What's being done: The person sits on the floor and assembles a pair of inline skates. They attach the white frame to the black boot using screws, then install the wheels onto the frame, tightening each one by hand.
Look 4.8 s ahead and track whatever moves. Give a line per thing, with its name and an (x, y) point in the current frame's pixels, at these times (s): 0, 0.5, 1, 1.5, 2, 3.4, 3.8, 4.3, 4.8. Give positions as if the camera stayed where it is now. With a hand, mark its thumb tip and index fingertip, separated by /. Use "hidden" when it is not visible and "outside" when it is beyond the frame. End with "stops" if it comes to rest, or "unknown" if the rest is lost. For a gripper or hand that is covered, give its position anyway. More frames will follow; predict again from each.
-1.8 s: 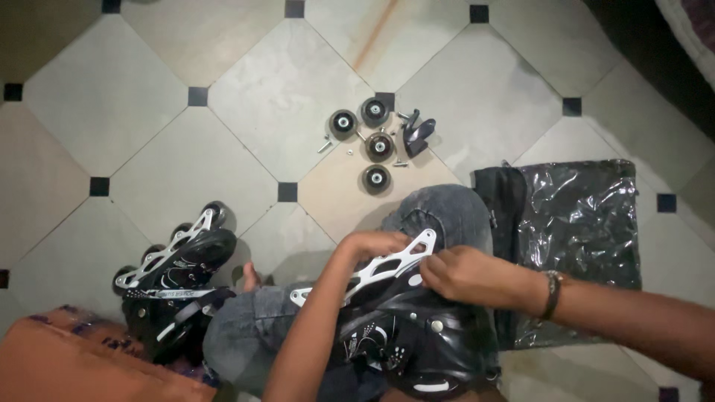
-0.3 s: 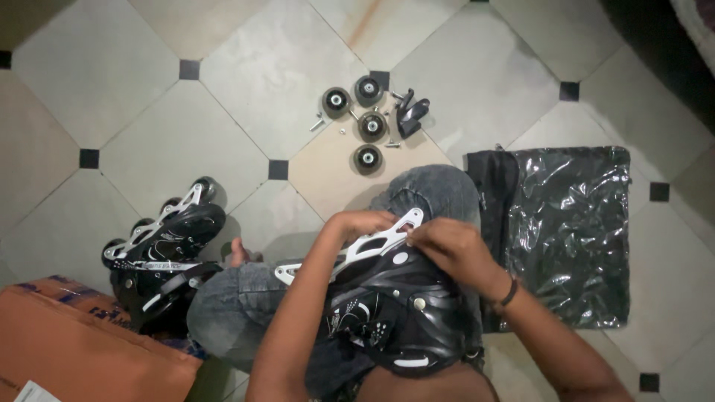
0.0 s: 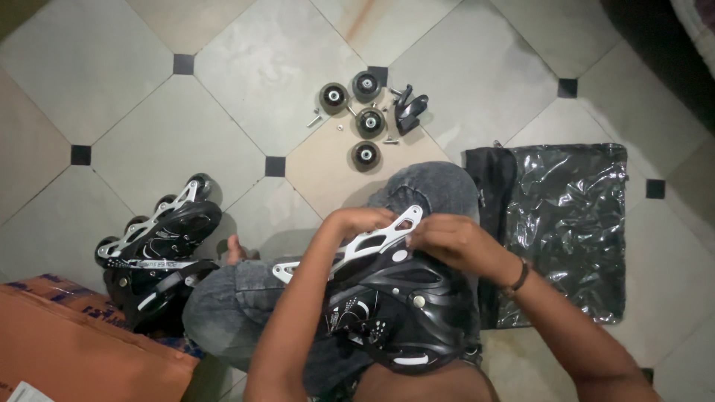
black skate boot with white wheelless frame: (388, 299) (387, 302) (389, 302) (386, 305) (391, 308) (388, 314) stops
right hand: (419, 251)/(412, 243) (414, 249)/(408, 243) (405, 255)/(400, 245) (415, 262)/(398, 259) (413, 285)/(406, 259) (410, 259)/(413, 243) (411, 262)/(403, 252) (417, 254)/(409, 248) (408, 255)/(400, 241)

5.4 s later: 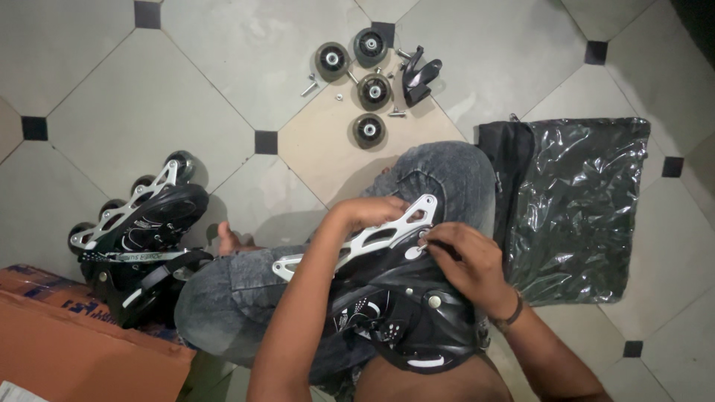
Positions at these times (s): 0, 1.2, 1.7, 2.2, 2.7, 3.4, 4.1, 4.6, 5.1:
right hand: (432, 246)/(431, 235) (435, 244)/(440, 217) (420, 244)/(436, 224) (423, 244)/(424, 236) (423, 262)/(421, 248) (429, 245)/(432, 240) (434, 224)/(430, 235) (415, 241)/(428, 229) (440, 257)/(416, 242)

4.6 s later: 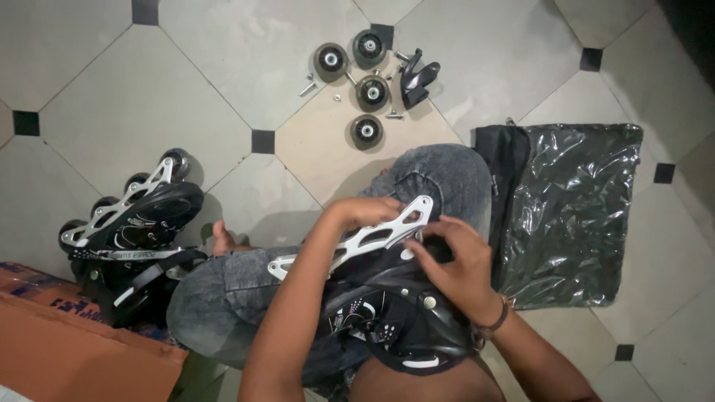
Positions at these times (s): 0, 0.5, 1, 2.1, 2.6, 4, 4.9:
black skate boot with white wheelless frame: (394, 298) (394, 293) (391, 287) (392, 288) (389, 288) (403, 285) (400, 282)
small metal Allen key: (420, 234) (416, 241) hidden (480, 201) (464, 222) hidden hidden
left hand: (406, 223)/(412, 225) (403, 221)/(412, 223) (403, 217)/(414, 218) (409, 215)/(416, 217) (405, 214)/(413, 211) (410, 209)/(421, 212) (402, 211)/(417, 206)
right hand: (415, 243)/(428, 232) (439, 260)/(415, 245) (442, 253)/(428, 241) (484, 214)/(492, 198) (462, 223)/(471, 212) (447, 236)/(435, 227) (447, 244)/(429, 236)

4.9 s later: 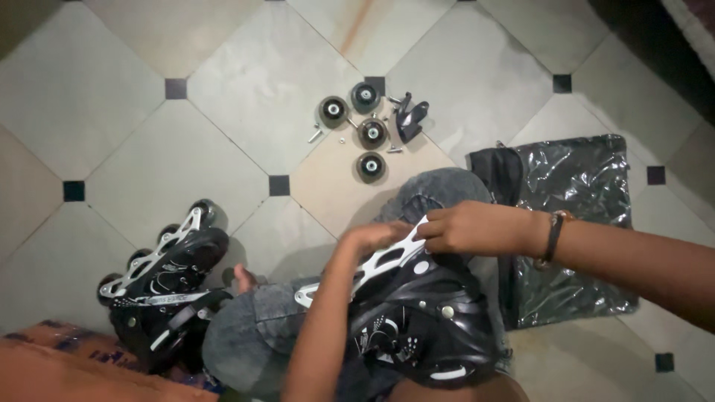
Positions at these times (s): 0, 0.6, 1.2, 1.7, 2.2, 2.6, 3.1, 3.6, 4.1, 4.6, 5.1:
black skate boot with white wheelless frame: (413, 310) (409, 308) (398, 310) (402, 305) (402, 307) (404, 306) (404, 306) (398, 303) (395, 301) stops
left hand: (405, 239)/(419, 234) (400, 233)/(412, 235) (394, 238)/(407, 239) (410, 233)/(420, 234) (409, 236)/(421, 238) (411, 234)/(422, 238) (407, 236)/(418, 239) (405, 241)/(414, 242) (396, 237)/(406, 235) (403, 238)/(410, 239) (391, 234)/(401, 234)
right hand: (446, 252)/(429, 247) (434, 256)/(435, 251) (440, 261)/(419, 249) (435, 254)/(430, 241) (447, 255)/(427, 249) (435, 250)/(439, 227) (432, 252)/(428, 244) (433, 256)/(426, 250) (425, 258)/(429, 251) (440, 263)/(427, 251) (452, 257)/(438, 254)

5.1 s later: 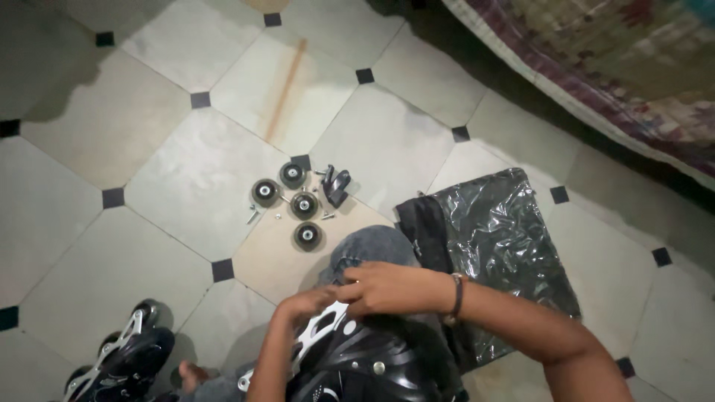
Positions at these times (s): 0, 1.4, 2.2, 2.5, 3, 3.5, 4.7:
black skate boot with white wheelless frame: (352, 362) (365, 373) (366, 382) (370, 376) (374, 373) (375, 374) (378, 377)
left hand: (339, 296)/(350, 293) (345, 309)/(363, 298) (349, 310)/(362, 305) (356, 299)/(368, 298) stops
right hand: (368, 316)/(356, 315) (360, 324)/(348, 319) (367, 336)/(359, 331) (371, 321)/(365, 303) (361, 303)/(356, 296) (368, 310)/(361, 305) (376, 311)/(366, 310)

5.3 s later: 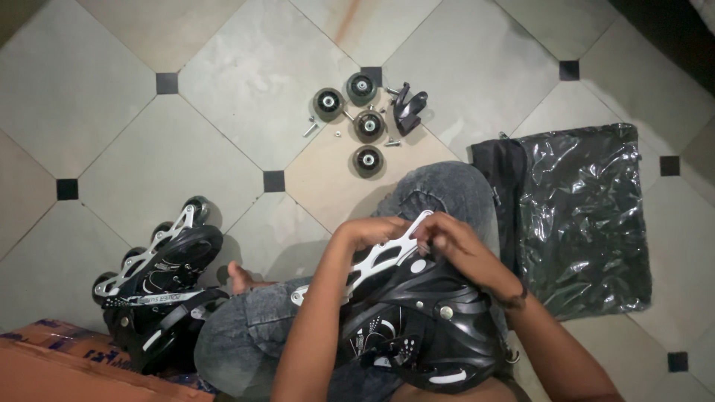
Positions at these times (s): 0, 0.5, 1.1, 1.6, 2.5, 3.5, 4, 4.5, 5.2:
black skate boot with white wheelless frame: (411, 312) (412, 313) (409, 313) (410, 313) (411, 317) (412, 321) (418, 325) stops
small metal Allen key: (419, 253) (411, 255) hidden hidden (418, 253) (422, 252) (426, 246) (430, 240) (420, 240)
right hand: (430, 239)/(421, 240) (421, 261)/(415, 248) (420, 257)/(421, 235) (432, 261)/(432, 249) (425, 262)/(420, 249) (425, 264)/(428, 249) (419, 244)/(420, 234) (437, 236)/(430, 236) (423, 246)/(422, 237)

